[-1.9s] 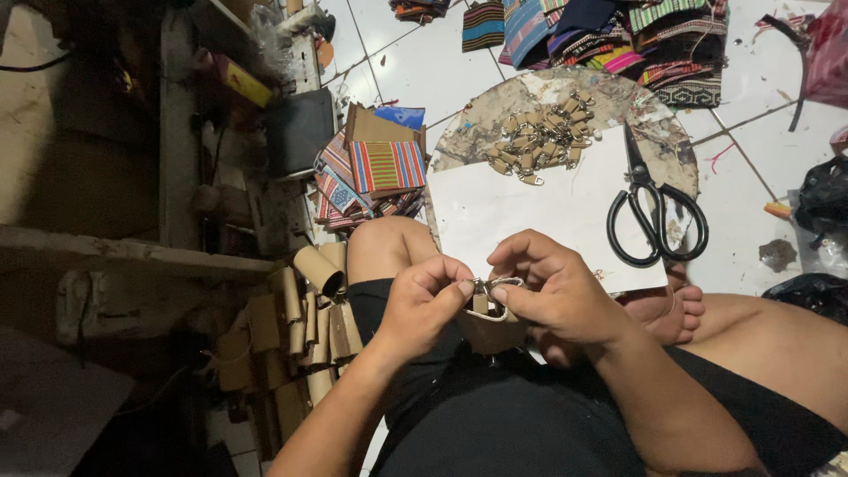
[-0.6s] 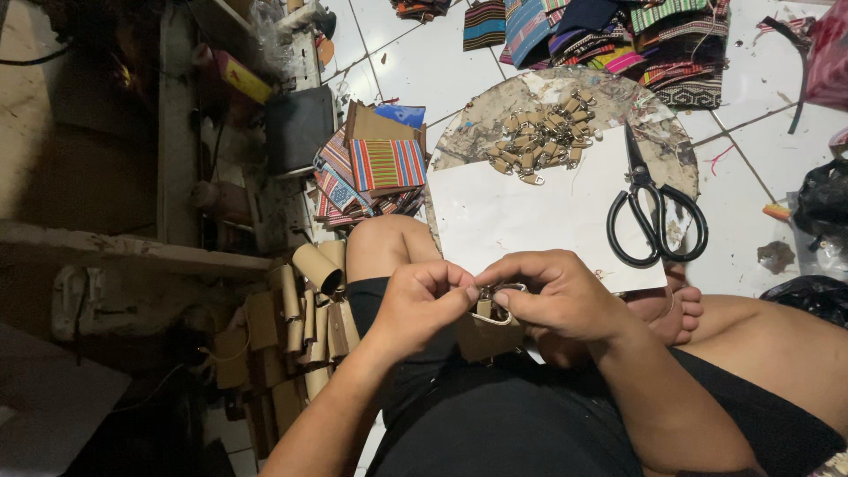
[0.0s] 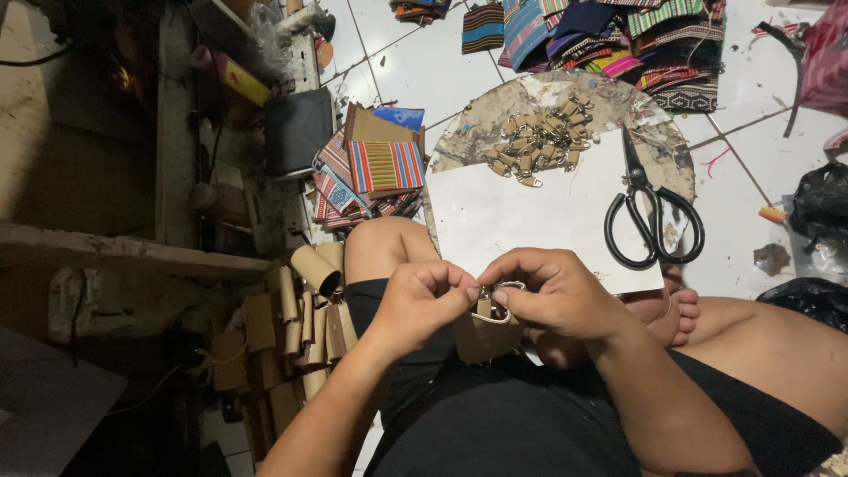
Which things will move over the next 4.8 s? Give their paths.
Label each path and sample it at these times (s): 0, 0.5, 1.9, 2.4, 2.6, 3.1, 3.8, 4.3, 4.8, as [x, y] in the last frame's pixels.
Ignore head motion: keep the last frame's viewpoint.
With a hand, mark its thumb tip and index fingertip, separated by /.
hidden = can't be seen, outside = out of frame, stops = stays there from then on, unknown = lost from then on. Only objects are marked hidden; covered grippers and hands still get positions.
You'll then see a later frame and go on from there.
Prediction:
tan fabric zipper pouch: [488, 331] [488, 331] [494, 330] [491, 324] [494, 321] [495, 318] [492, 307] stops
left hand: [471, 296]/[474, 294] [472, 294]/[475, 294] [474, 299]/[480, 289] [469, 285]/[478, 279] [474, 286]/[480, 270] [479, 287]/[472, 267] [468, 275]/[468, 263] [477, 279]/[480, 277] [477, 275]/[479, 281]
right hand: [500, 308]/[484, 292] [498, 310]/[484, 297] [498, 301]/[489, 282] [500, 298]/[490, 282] [504, 288]/[493, 267] [496, 296]/[489, 264] [500, 283]/[490, 279] [500, 283]/[491, 287] [502, 282]/[495, 285]

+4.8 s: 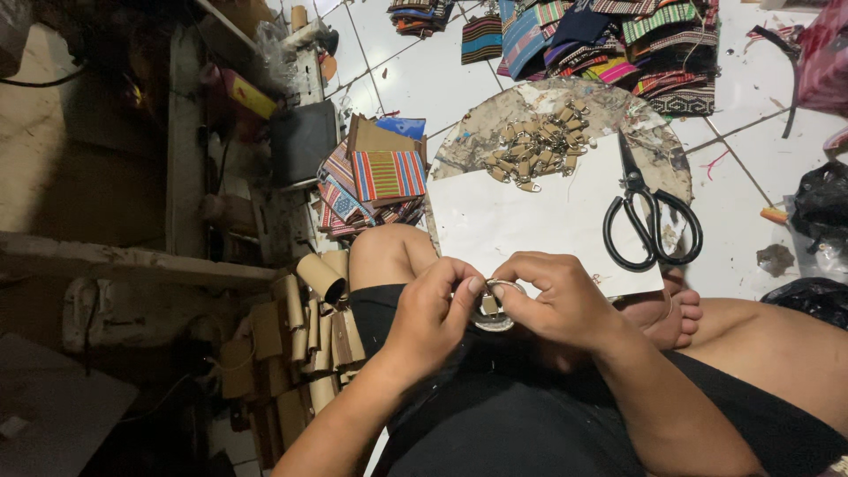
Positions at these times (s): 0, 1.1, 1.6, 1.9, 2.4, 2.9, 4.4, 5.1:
tan fabric zipper pouch: [492, 314] [503, 304] [487, 318] [482, 302] [484, 302] [453, 248] [469, 262] [493, 251]
metal zipper slider with tan pull tab: [489, 298] hidden hidden hidden hidden hidden hidden [461, 270]
left hand: [475, 279]/[478, 284] [489, 273]/[481, 278] [474, 286]/[469, 287] [473, 300]/[470, 290] [438, 273]/[446, 275] [436, 259]/[433, 249] [472, 293]/[477, 270] [454, 294]/[445, 277]
right hand: [500, 285]/[493, 288] [495, 285]/[483, 275] [485, 301]/[464, 297] [502, 295]/[472, 280] [504, 296]/[487, 280] [512, 233]/[503, 242] [510, 249]/[505, 258] [533, 227]/[530, 234]

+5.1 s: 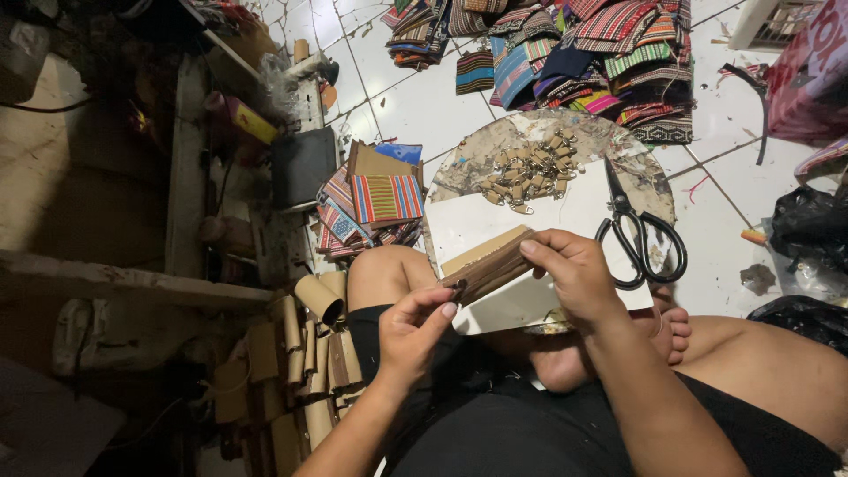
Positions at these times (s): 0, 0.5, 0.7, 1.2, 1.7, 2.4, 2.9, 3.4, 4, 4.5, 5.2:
tan fabric zipper pouch: [489, 266] [492, 277] [494, 276] [499, 251] [506, 249] [496, 258] [507, 284] [501, 302] [487, 315] [475, 319] [443, 327]
metal zipper slider with tan pull tab: [458, 285] [409, 289] [437, 288] [489, 277] [588, 207] hidden hidden [555, 247] [555, 247] [555, 247] hidden
left hand: [452, 308]/[443, 293] [412, 297]/[402, 281] [438, 295]/[430, 282] [487, 286]/[480, 267] [520, 292]/[485, 226] [507, 288]/[490, 245] [517, 317]/[499, 264] [501, 276]/[501, 268] [484, 283]/[487, 278] [475, 287]/[478, 279] [455, 295]/[455, 287]
right hand: [526, 243]/[525, 251] [512, 260]/[527, 270] [519, 256]/[536, 243] [503, 295]/[495, 273] [590, 213]/[588, 202] [546, 231]/[541, 225] [521, 263]/[516, 251] [512, 273]/[504, 268] [498, 279]/[490, 278] [496, 280]/[492, 280] [552, 259]/[559, 255]

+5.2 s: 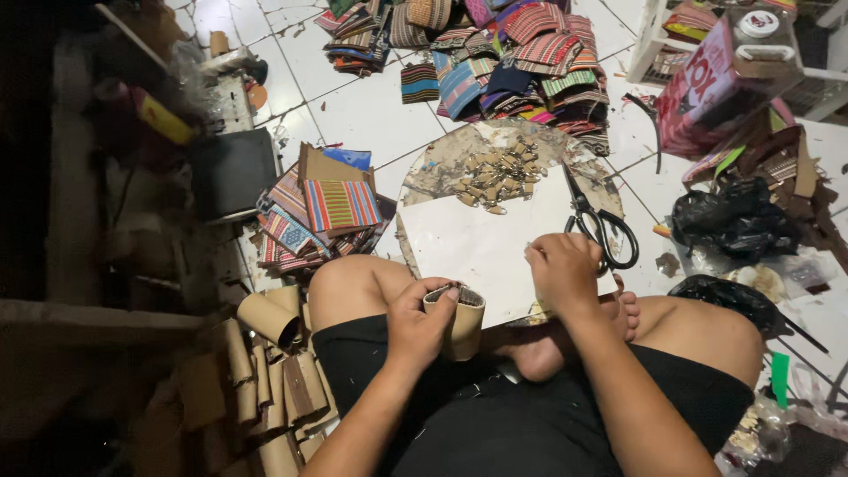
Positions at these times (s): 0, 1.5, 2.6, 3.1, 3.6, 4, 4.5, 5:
tan fabric zipper pouch: [458, 322] [433, 360] [445, 376] [439, 373] [442, 373] [448, 374] stops
metal zipper slider with tan pull tab: hidden [442, 326] [441, 344] [448, 327] [442, 345] [445, 347] stops
left hand: [453, 291]/[451, 283] [429, 334]/[427, 325] [432, 351]/[432, 345] [425, 354]/[424, 345] [429, 349]/[429, 340] [436, 352]/[435, 344] stops
right hand: [528, 252]/[533, 248] [447, 324]/[437, 315] [444, 340]/[436, 333] [455, 331]/[445, 320] [448, 349]/[440, 338] [451, 344]/[443, 338] [450, 346]/[439, 341] [450, 350]/[443, 346]

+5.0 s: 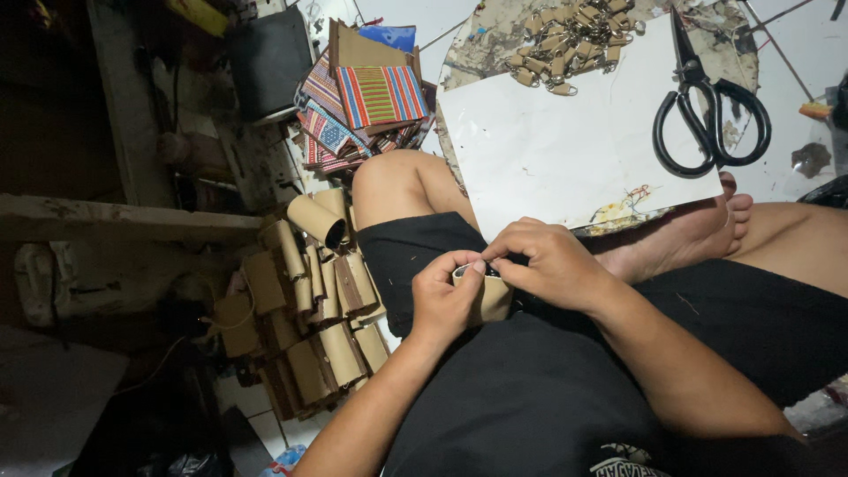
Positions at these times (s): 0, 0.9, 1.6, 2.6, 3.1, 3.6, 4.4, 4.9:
left hand: [479, 264]/[480, 257] [459, 259]/[463, 254] [464, 263]/[470, 263] [470, 270]/[477, 270] stops
right hand: [493, 265]/[485, 261] [483, 272]/[475, 264] [492, 269]/[485, 271] [495, 289]/[496, 288] [497, 280]/[498, 285] [496, 269]/[481, 259] [487, 272]/[481, 251] [489, 270]/[483, 249]

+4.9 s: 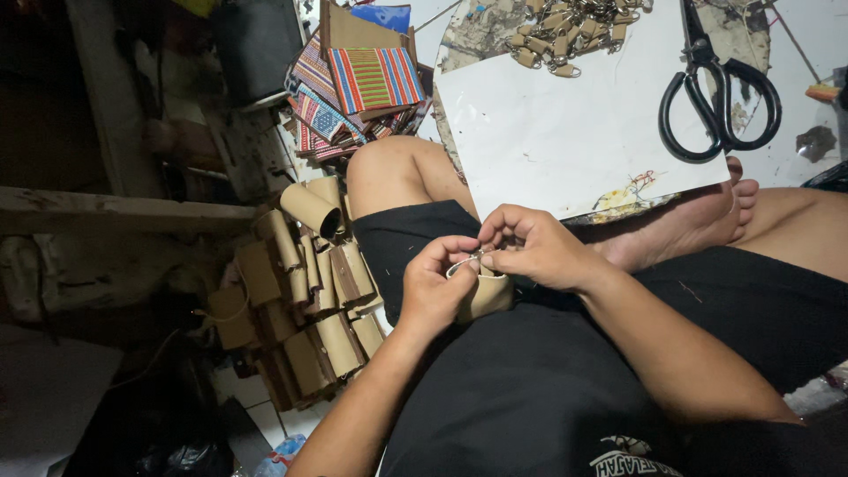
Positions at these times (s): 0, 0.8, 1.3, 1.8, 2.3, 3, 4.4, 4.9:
tan fabric zipper pouch: [485, 290] [509, 239] [590, 177] [630, 159] [616, 168] [618, 167] [565, 106] [572, 132]
metal zipper slider with tan pull tab: [481, 260] [516, 209] [600, 143] [638, 128] [626, 135] [626, 146] hidden hidden
left hand: [474, 263]/[471, 243] [504, 204]/[514, 184] [592, 130]/[608, 112] [631, 115]/[651, 99] [608, 134]/[627, 95] [612, 141]/[615, 132] [542, 109]/[532, 100] [578, 182]/[573, 140]
right hand: [488, 261]/[483, 239] [529, 202]/[525, 172] [608, 130]/[617, 104] [642, 120]/[656, 92] [638, 123]/[645, 98] [631, 153]/[623, 139] [671, 68]/[657, 56] [629, 91]/[619, 100]

